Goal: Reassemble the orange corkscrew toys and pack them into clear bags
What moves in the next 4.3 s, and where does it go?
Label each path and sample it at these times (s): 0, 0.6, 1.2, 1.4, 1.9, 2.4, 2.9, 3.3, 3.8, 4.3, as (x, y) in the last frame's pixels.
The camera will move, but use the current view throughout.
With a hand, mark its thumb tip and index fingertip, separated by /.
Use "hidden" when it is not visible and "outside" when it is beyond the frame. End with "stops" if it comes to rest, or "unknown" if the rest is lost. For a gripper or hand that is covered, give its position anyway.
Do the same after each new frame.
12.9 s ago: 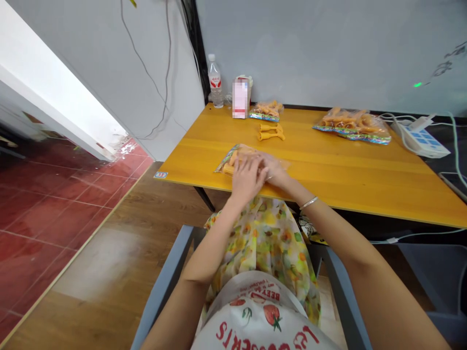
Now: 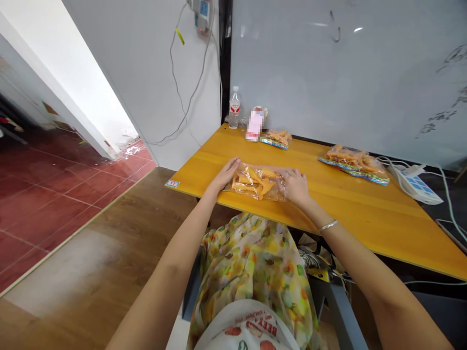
clear bag of orange corkscrew toys: (257, 182) (254, 184) (263, 182) (268, 183) (279, 180) (283, 187) (283, 186) (283, 185) (283, 182) (296, 186)
left hand: (239, 160)/(241, 158) (235, 156)/(243, 160) (235, 157)/(243, 160) (265, 186)/(264, 168) (291, 218)/(283, 192) (271, 215)/(275, 192) (264, 195)/(263, 201) (262, 186)/(257, 196) (263, 182)/(265, 177) (281, 199)/(290, 185)
right hand: (277, 179)/(275, 174) (268, 174)/(259, 171) (280, 181)/(282, 180) (282, 171)/(281, 177) (273, 187)/(271, 189) (313, 214)/(300, 204) (289, 226)/(288, 219) (298, 199)/(300, 206) (292, 193)/(296, 199) (294, 190)/(298, 191)

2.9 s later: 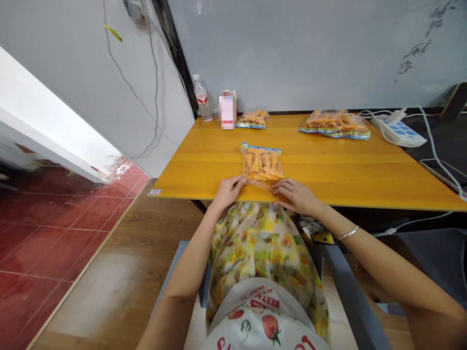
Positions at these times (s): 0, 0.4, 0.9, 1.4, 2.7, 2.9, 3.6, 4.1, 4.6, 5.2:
clear bag of orange corkscrew toys: (262, 166) (261, 166) (263, 163) (280, 163) (289, 116) (284, 116) stops
clear bag with colorful header: (252, 120) (252, 120) (252, 120) (252, 120) (252, 120) (252, 120) (257, 122) (255, 142) (242, 150) (245, 158)
left hand: (245, 180)/(247, 185) (242, 172)/(240, 183) (243, 168)/(244, 162) (265, 180)/(270, 163) (263, 138)/(263, 144) (262, 138)/(263, 144) (258, 139)/(259, 142) (242, 138)/(234, 136) (232, 130)/(235, 137) (240, 137)/(241, 142)
right hand: (275, 203)/(274, 196) (280, 175)/(284, 181) (275, 170)/(280, 175) (275, 167)/(279, 167) (299, 109)/(302, 113) (281, 110)/(289, 112) (273, 126)/(274, 129) (285, 139)/(285, 138) (262, 150)/(258, 151) (260, 167)/(265, 163)

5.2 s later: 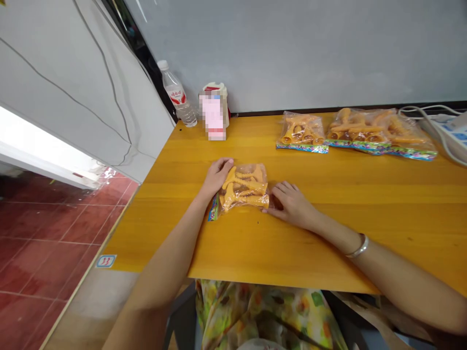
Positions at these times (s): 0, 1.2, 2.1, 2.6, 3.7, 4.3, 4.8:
clear bag with colorful header: (241, 190) (259, 191) (260, 194) (262, 185) (270, 185) (269, 185) (261, 177)
orange corkscrew toy with end cap: hidden hidden hidden (258, 203) (262, 200) (257, 200) (267, 196)
left hand: (232, 160)/(234, 163) (253, 178)/(252, 167) (238, 167)/(233, 174) (227, 156)/(227, 164) unknown
right hand: (262, 210)/(269, 201) (293, 163)/(281, 171) (284, 173)/(279, 179) (279, 183)/(270, 182) (282, 175)/(279, 168) (272, 191)/(276, 166) (284, 182)/(281, 163)

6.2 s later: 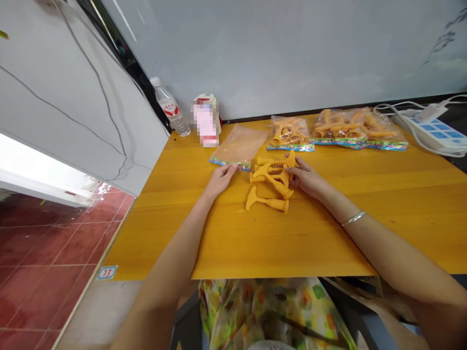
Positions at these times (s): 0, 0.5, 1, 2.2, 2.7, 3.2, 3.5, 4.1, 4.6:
orange corkscrew toy: (274, 182) (265, 195) stops
orange corkscrew toy: (278, 161) (276, 163) (272, 172) (270, 175) (274, 171) (293, 145) (288, 149) (274, 180) (270, 178)
orange corkscrew toy: hidden hidden (264, 180) (252, 150) (253, 158) (269, 173) (277, 185) (269, 188) (269, 188)
left hand: (239, 163)/(241, 170) (241, 160)/(245, 168) (256, 171)/(257, 169) (256, 163)/(253, 169) (267, 168)/(262, 166) (270, 188)/(269, 174) (271, 185)/(270, 180) (266, 179)/(262, 174) (264, 179)/(253, 184)
right hand: (284, 169)/(285, 159) (282, 168)/(282, 159) (277, 173)/(274, 168) (279, 171)/(280, 162) (286, 167)/(283, 158) (292, 158)/(296, 158) (291, 159)/(295, 157) (279, 177)/(269, 168) (288, 181)/(283, 185)

